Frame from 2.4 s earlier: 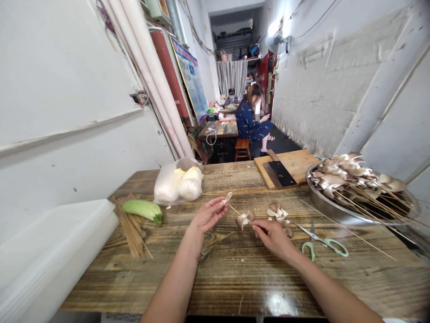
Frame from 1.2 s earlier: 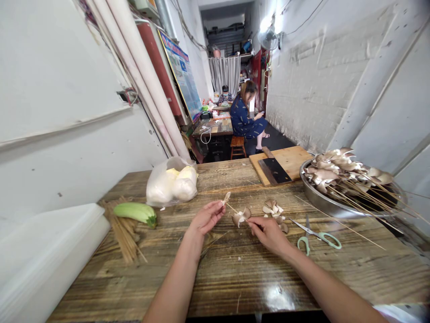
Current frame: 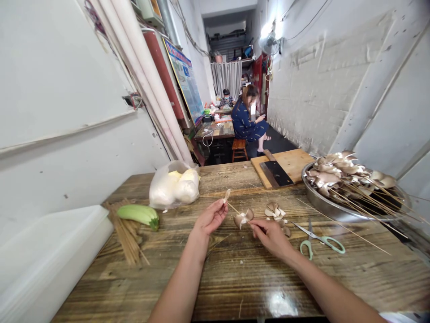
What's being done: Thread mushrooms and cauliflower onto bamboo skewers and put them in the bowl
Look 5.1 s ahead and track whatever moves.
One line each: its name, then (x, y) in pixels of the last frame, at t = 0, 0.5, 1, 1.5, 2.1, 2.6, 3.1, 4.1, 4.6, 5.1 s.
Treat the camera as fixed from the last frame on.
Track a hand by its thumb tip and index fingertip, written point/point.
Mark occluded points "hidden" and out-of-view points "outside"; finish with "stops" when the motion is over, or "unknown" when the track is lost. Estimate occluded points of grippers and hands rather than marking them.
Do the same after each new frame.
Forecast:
bamboo skewer with mushrooms: (243, 217) (242, 218) (243, 217) (243, 216) (244, 216) (245, 215) (269, 192) (274, 188) (243, 215) (243, 215)
oyster mushroom piece: (227, 195) (228, 196) (229, 194) (232, 194) (233, 195) (242, 203) hidden hidden hidden hidden
small oyster mushroom piece: hidden hidden hidden hidden hidden hidden hidden (256, 202) (233, 202) (230, 201)
left hand: (223, 201)/(222, 200) (225, 202)/(224, 202) (226, 199)/(224, 199) (228, 201)/(227, 199) (229, 201)/(227, 201) (239, 209)/(235, 209) (245, 207)/(245, 206) (261, 207)/(258, 204) (234, 205)/(232, 202) (231, 206)/(231, 202)
right hand: (252, 225)/(247, 228) (251, 226)/(246, 229) (252, 224)/(248, 229) (253, 224)/(248, 231) (253, 225)/(246, 228) (253, 224)/(247, 227) (276, 204)/(269, 201) (280, 200)/(272, 198) (251, 223)/(246, 225) (251, 223)/(247, 225)

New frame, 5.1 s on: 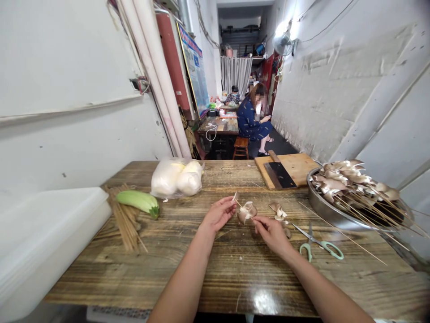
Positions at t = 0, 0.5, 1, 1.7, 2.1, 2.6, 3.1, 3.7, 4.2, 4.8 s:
bamboo skewer with mushrooms: (247, 213) (246, 214) (247, 215) (247, 215) (247, 214) (248, 210) (272, 194) (258, 203) (267, 197) (288, 192)
small oyster mushroom piece: (234, 197) (228, 201) (230, 198) (232, 198) (234, 200) (241, 205) hidden hidden hidden hidden
left hand: (235, 203)/(234, 199) (233, 202)/(232, 201) (230, 201)/(230, 199) (232, 199)/(231, 200) (234, 201)/(233, 201) (237, 201)/(240, 203) (250, 202)/(252, 203) (247, 197)/(246, 198) (245, 197)/(247, 199) (275, 224)/(273, 223)
right hand: (255, 221)/(249, 223) (254, 223)/(250, 225) (254, 223)/(249, 224) (255, 223)/(249, 224) (254, 223)/(251, 229) (256, 220)/(250, 222) (281, 206)/(274, 205) (268, 214)/(261, 214) (277, 208)/(270, 206) (297, 205)/(290, 202)

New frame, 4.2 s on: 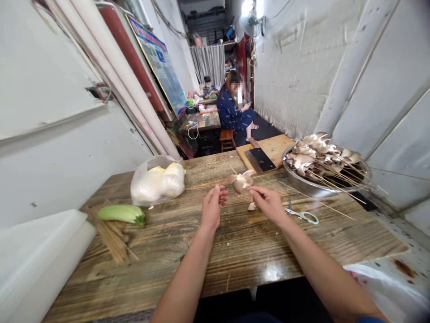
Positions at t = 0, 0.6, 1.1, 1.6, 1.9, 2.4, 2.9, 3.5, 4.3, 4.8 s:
bamboo skewer with mushrooms: (242, 182) (261, 174) (264, 174) (259, 179) (249, 186) (234, 201) stops
oyster mushroom piece: hidden hidden hidden hidden (238, 194) (210, 192) (215, 196) (214, 194) stops
left hand: (221, 187)/(226, 188) (258, 205)/(256, 205) (258, 195)/(261, 193) unknown
right hand: (251, 191)/(246, 191) (269, 184)/(264, 183) (271, 184)/(265, 183) (265, 187)/(260, 189) (257, 195)/(252, 195) (244, 209)/(240, 209) stops

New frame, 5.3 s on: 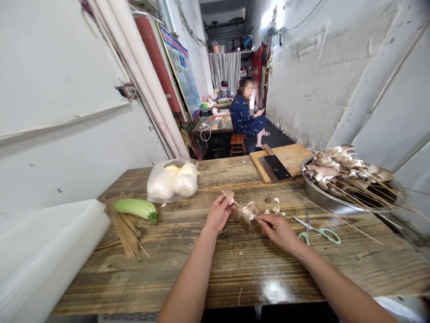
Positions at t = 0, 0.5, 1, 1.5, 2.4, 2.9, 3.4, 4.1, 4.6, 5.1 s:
bamboo skewer with mushrooms: (248, 212) (249, 212) (249, 211) (249, 211) (249, 211) (251, 210) (289, 181) (273, 191) (248, 208) (248, 208)
oyster mushroom piece: (229, 196) (233, 194) (234, 193) (235, 192) (239, 193) (247, 199) (291, 169) (272, 180) (245, 197) (246, 197)
oyster mushroom piece: (269, 200) (269, 200) (269, 200) (269, 200) (269, 200) (269, 200) (269, 200) (251, 198) (229, 198) (232, 199)
left hand: (232, 197)/(231, 195) (230, 196)/(231, 196) (231, 197)/(232, 195) (231, 197)/(232, 195) (235, 200)/(235, 196) (243, 204)/(245, 203) (246, 203)/(246, 200) (256, 191)/(255, 192) (230, 196)/(229, 197) (233, 196)/(232, 198)
right hand: (260, 221)/(254, 221) (260, 221)/(254, 221) (260, 220)/(254, 220) (260, 220)/(255, 222) (260, 220)/(255, 224) (261, 219)/(256, 221) (294, 197)/(289, 192) (283, 205)/(275, 203) (259, 219)/(254, 219) (260, 219)/(254, 219)

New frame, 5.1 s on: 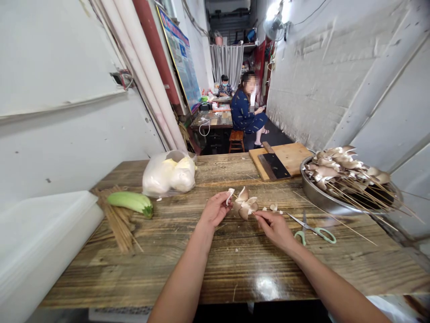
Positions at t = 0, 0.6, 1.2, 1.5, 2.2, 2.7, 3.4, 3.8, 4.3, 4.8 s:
bamboo skewer with mushrooms: (246, 205) (246, 206) (281, 181) (286, 178) (278, 181) (252, 199) (250, 202) (247, 205) stops
oyster mushroom piece: (230, 196) (237, 201) hidden hidden hidden hidden hidden hidden hidden hidden
small oyster mushroom piece: hidden hidden hidden hidden (261, 194) (236, 199) (228, 196) (228, 196) (222, 193) (221, 196)
left hand: (231, 193)/(229, 195) (237, 199)/(235, 199) (257, 206)/(257, 203) (270, 208)/(273, 202) (265, 199)/(262, 199) (238, 198)/(236, 195) (228, 200)/(228, 197) (227, 199)/(228, 195) (226, 196)/(223, 194) (223, 197)/(220, 195)
right hand: (257, 217)/(251, 216) (258, 217)/(251, 216) (289, 197)/(281, 195) (293, 195)/(285, 193) (286, 198)/(278, 196) (264, 211)/(258, 211) (262, 213)/(257, 213) (260, 216)/(254, 216) stops

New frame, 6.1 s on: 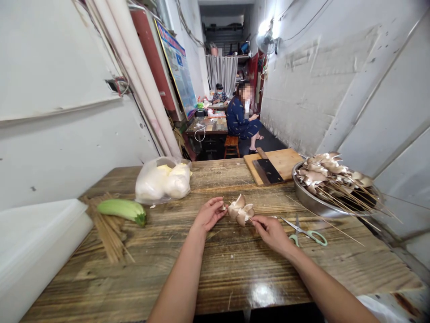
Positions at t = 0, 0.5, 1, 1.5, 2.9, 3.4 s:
small oyster mushroom piece: (225, 207) (224, 210) (224, 202) (224, 196) (229, 197) (231, 200)
left hand: (223, 203)/(221, 199) (228, 207)/(220, 203) (228, 206)/(225, 203) (225, 201)/(225, 197) (228, 202)/(228, 201) (230, 204)/(230, 204)

